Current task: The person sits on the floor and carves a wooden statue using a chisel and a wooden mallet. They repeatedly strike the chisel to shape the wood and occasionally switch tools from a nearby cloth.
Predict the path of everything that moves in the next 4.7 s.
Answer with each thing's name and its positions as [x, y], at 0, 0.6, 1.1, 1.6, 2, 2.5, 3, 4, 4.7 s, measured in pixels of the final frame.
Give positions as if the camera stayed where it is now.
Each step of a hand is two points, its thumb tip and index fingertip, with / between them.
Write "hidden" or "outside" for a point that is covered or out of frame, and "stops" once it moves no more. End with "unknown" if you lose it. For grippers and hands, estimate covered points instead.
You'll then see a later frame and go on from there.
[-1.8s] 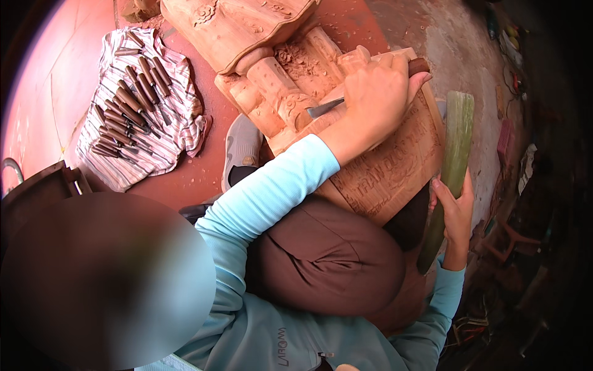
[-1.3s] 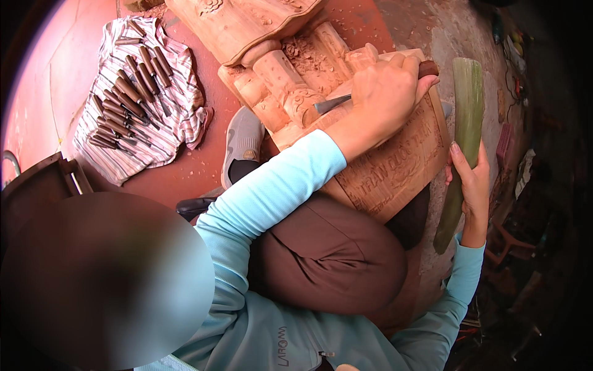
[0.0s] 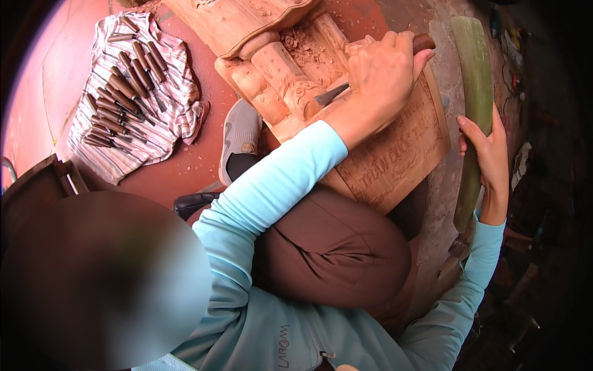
wood-handled chisel: [376, 70] [377, 72] [372, 66] [373, 66] [372, 66] [368, 59] [365, 56] [374, 63] [370, 62]
long green mallet stick: [476, 123] [472, 126] [471, 114] [475, 114] [483, 117] [481, 106] [484, 100] [491, 103] [486, 107]
left hand: [429, 56]/[408, 41] [430, 60]/[408, 44] [422, 47]/[401, 34] [420, 44]/[398, 29] [421, 44]/[401, 30] [413, 37]/[392, 18] [416, 31]/[398, 3] [427, 41]/[404, 21] [421, 38]/[400, 20]
right hand: [460, 116]/[466, 92] [456, 119]/[469, 90] [455, 114]/[467, 78] [457, 111]/[466, 77] [465, 111]/[472, 83] [462, 107]/[473, 69] [464, 101]/[476, 61] [470, 103]/[482, 66] [467, 106]/[479, 65]

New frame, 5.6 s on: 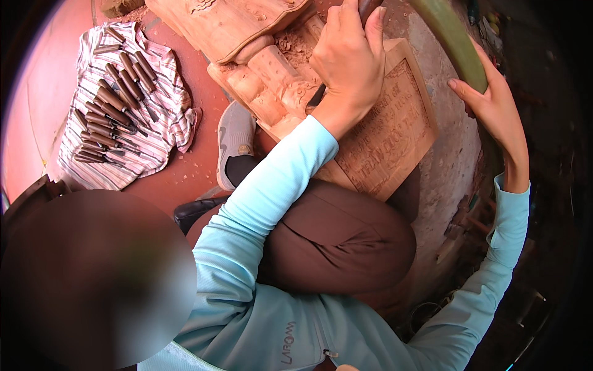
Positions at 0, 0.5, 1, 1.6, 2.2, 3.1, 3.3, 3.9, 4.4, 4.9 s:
wood-handled chisel: [345, 48] [330, 35] [338, 44] [326, 44] [304, 42] [297, 49] [312, 55] [276, 53] [269, 66] [270, 58]
long green mallet stick: [473, 76] [476, 117] [485, 113] hidden hidden hidden hidden hidden hidden hidden
left hand: [376, 14]/outside outside outside outside outside [311, 2]/outside [320, 7]/outside outside [281, 16]/[300, 5] [244, 1]/outside
right hand: [454, 74]/[456, 27] [454, 115]/[473, 75] [462, 111]/[479, 64] [474, 57]/outside [460, 41]/outside unknown

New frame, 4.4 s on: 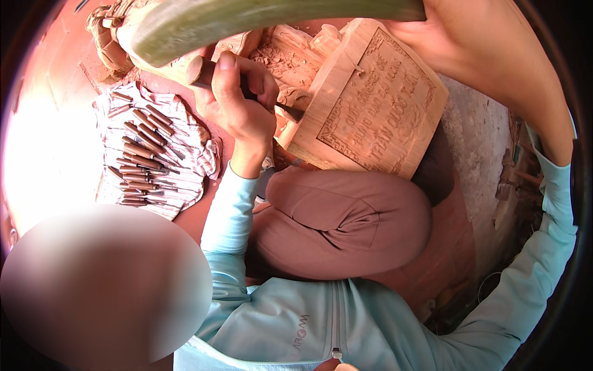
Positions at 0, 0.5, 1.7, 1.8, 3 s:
wood-handled chisel: [243, 89] [243, 81] [262, 67] [262, 68] [256, 75]
left hand: [230, 47]/[251, 26] [199, 47]/[207, 33] [238, 23]/[237, 8] [236, 24]/[236, 9] [230, 33]/[227, 15]

